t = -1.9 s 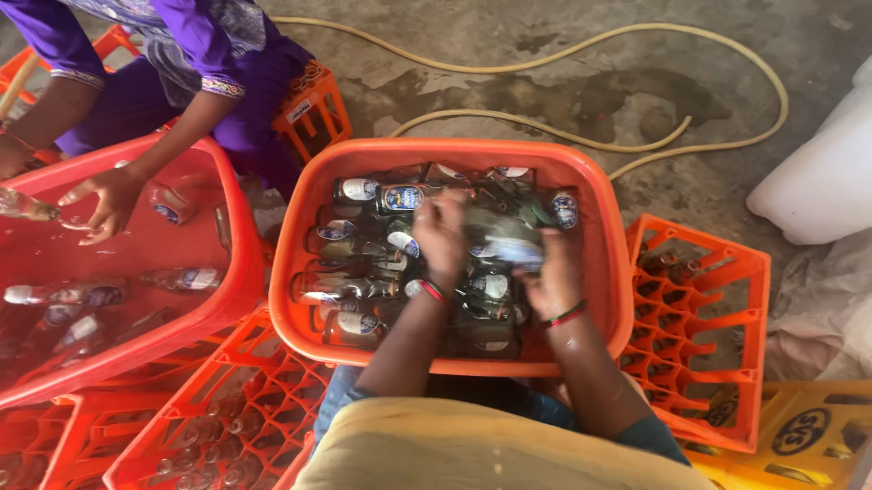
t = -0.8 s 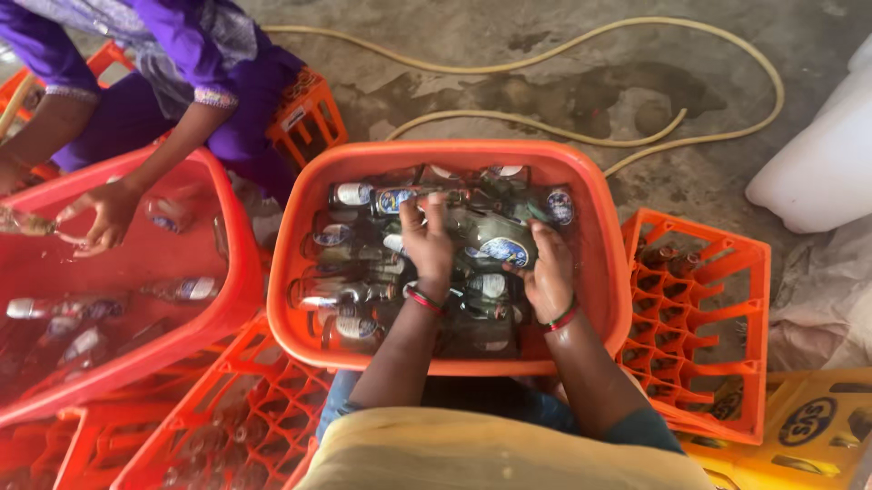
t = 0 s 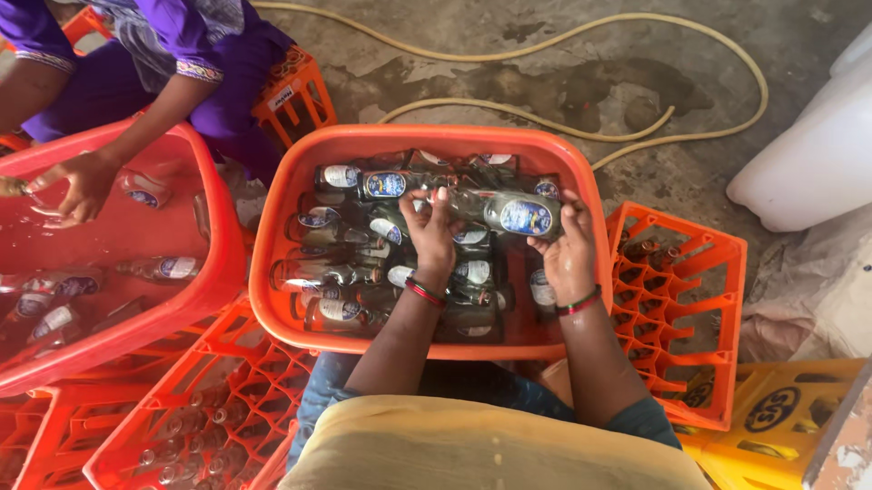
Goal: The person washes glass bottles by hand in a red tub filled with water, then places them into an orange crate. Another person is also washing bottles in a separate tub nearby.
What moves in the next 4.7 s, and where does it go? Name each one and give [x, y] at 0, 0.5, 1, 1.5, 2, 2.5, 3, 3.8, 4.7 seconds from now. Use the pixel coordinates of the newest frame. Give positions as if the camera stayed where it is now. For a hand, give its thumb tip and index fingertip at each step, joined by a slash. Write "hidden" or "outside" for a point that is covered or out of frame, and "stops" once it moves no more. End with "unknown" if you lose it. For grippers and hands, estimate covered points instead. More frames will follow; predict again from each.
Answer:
glass bottle with blue and white label: [504, 211] [516, 218] [488, 217] [501, 223] [527, 215] [530, 210] [534, 212] [514, 223] [512, 226]
left hand: [444, 192]/[430, 194] [478, 184]/[463, 175] [439, 186]/[435, 186] [457, 202]/[446, 188] [450, 202]/[455, 203] [458, 211]/[467, 195] [460, 213]/[468, 201] [475, 190]/[469, 174] [445, 224]/[458, 221]
right hand: [575, 210]/[569, 196] [555, 209]/[525, 217] [542, 210]/[528, 216] [557, 212]/[534, 219] [592, 207]/[572, 196] [578, 233]/[590, 197] [583, 237]/[590, 205] [547, 234]/[514, 244] [561, 216]/[555, 224]

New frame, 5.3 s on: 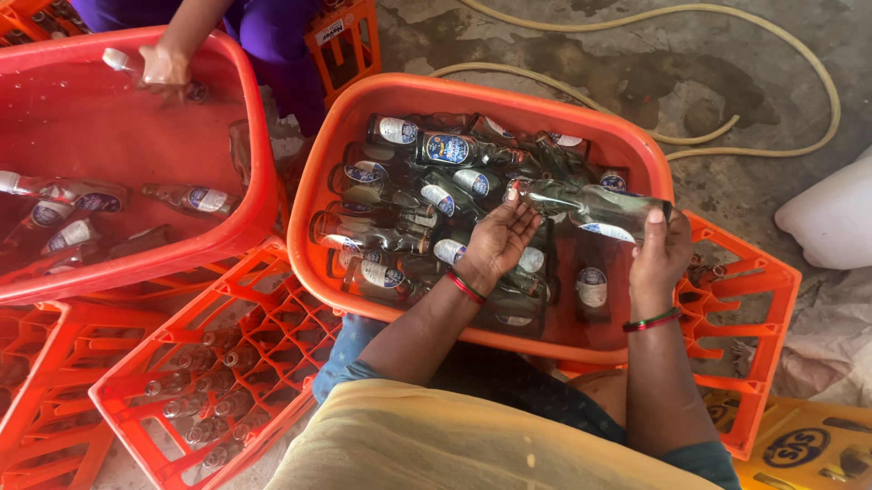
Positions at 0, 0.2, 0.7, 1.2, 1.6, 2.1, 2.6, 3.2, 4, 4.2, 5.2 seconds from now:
glass bottle with blue and white label: [597, 210] [597, 208] [595, 216] [604, 218] [607, 219] [610, 220] stops
left hand: [511, 196]/[521, 197] [513, 197]/[522, 202] [514, 207]/[525, 211] [519, 202]/[522, 211] [523, 202]/[525, 214] [525, 201]/[526, 215] [526, 209]/[529, 221] [526, 213]/[526, 226] [528, 226]/[525, 232] stops
right hand: [659, 212]/[651, 213] [658, 210]/[653, 213] [654, 222]/[659, 215] [669, 221]/[660, 224] [675, 222]/[661, 226] [680, 224]/[660, 230] [676, 227]/[671, 222] [675, 228]/[679, 216] stops

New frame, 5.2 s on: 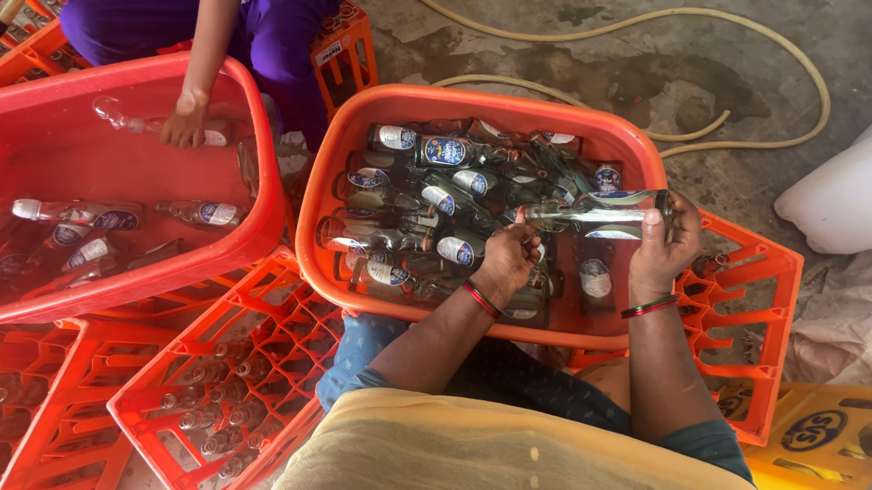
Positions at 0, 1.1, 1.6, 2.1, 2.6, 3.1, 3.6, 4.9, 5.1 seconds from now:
glass bottle with blue and white label: [599, 215] [596, 215] [563, 225] [565, 228] [558, 219] [592, 221] [593, 199] [596, 207] [598, 207]
left hand: [525, 228]/[524, 227] [525, 230]/[520, 226] [521, 213]/[517, 206] [514, 213]/[515, 215] [523, 197]/[517, 189] [607, 181]/[585, 160] [508, 195]/[514, 193] [521, 210]/[532, 213] [520, 208]/[533, 213]
right hand: [652, 212]/[662, 195] [642, 208]/[652, 196] [619, 225]/[602, 231] [612, 216]/[596, 232] [601, 228]/[589, 239] [598, 204]/[566, 214] [648, 198]/[654, 196] [639, 203]/[668, 181] [632, 205]/[665, 182]

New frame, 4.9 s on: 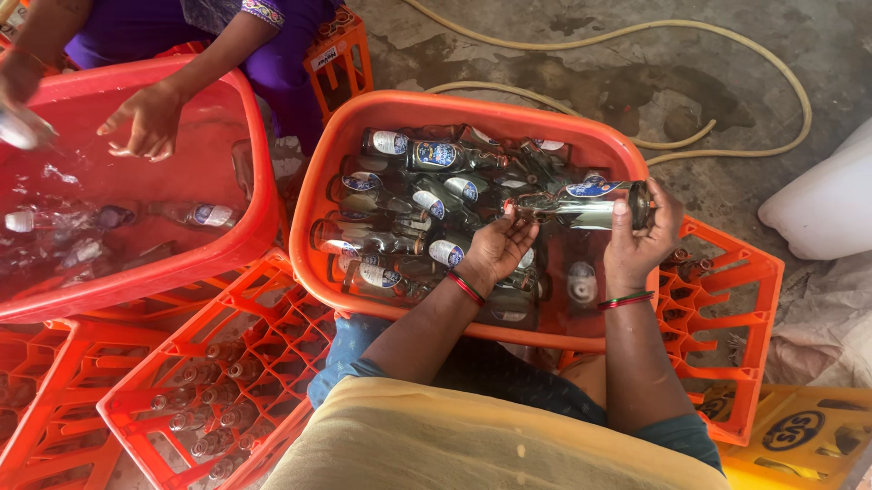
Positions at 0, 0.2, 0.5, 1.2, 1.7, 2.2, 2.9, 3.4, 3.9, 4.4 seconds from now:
glass bottle with blue and white label: [580, 206] [582, 206] [584, 206] [583, 208] [623, 230] [727, 254] [692, 277] [725, 280] stops
left hand: [511, 209]/[521, 212] [510, 208]/[522, 213] [510, 209]/[524, 213] [519, 205]/[524, 206] [607, 239]/[618, 204] [610, 235]/[607, 211] [575, 229]/[579, 220] [510, 216]/[500, 200] [505, 233]/[496, 220] [518, 230]/[510, 215]
right hand: [620, 201]/[647, 181] [613, 203]/[644, 182] [606, 204]/[641, 181] [657, 187]/[655, 190] [621, 242]/[653, 206] [731, 240]/[760, 240] [691, 275]/[698, 272] [656, 209]/[651, 205] [552, 249]/[561, 219] [563, 282]/[584, 246]

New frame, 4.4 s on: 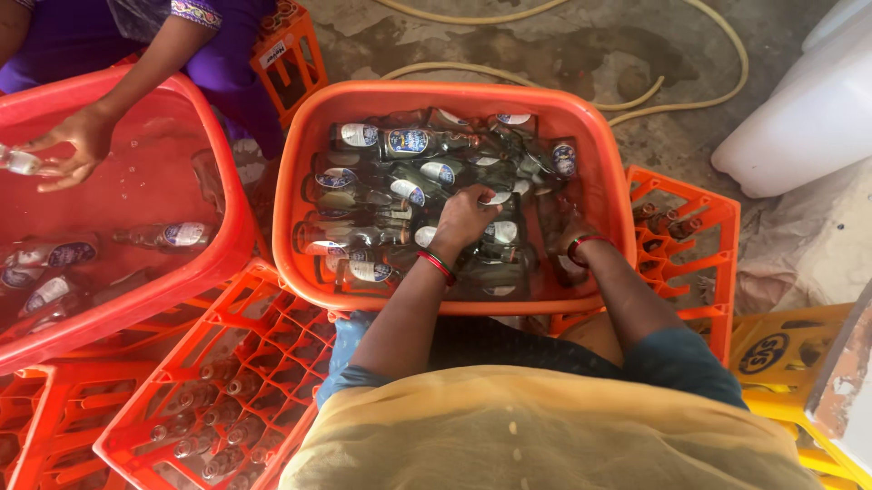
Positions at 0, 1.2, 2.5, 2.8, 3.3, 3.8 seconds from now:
glass bottle with blue and white label: [561, 238] [537, 201] [560, 194] stops
left hand: [500, 208]/[490, 194] [487, 192]/[475, 195] [489, 181]/[474, 183] [491, 178]/[493, 180] [485, 182]/[496, 186] [484, 180]/[483, 186]
right hand: [547, 253]/[563, 216] [561, 203]/[543, 180] [605, 178]/[607, 173] [594, 179]/[607, 166] [571, 182]/[583, 166] [574, 185]/[594, 167]

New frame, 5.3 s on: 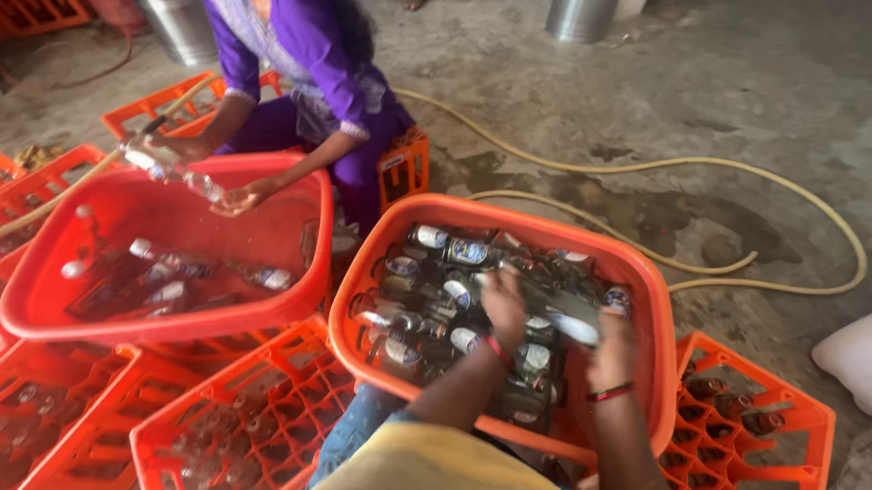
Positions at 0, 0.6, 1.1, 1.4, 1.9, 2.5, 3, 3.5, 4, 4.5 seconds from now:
glass bottle with blue and white label: [559, 313] [592, 330] [579, 327] [596, 304] [542, 290] [580, 285] [599, 287] [605, 287] [618, 281] [620, 278]
left hand: [516, 275]/[522, 284] [526, 263]/[528, 269] [534, 269]/[529, 266] [567, 280]/[561, 277] [518, 251]/[518, 266] [526, 256]/[525, 259] [523, 268]/[509, 265] [529, 272]/[517, 272] stops
right hand: [624, 321]/[610, 317] [628, 318]/[608, 315] [622, 328]/[603, 323] [637, 316]/[617, 311] [618, 305]/[594, 303] [640, 291]/[620, 292] [668, 294]/[671, 290] [671, 296]/[675, 284] [673, 294]/[692, 282] [675, 293]/[699, 284]

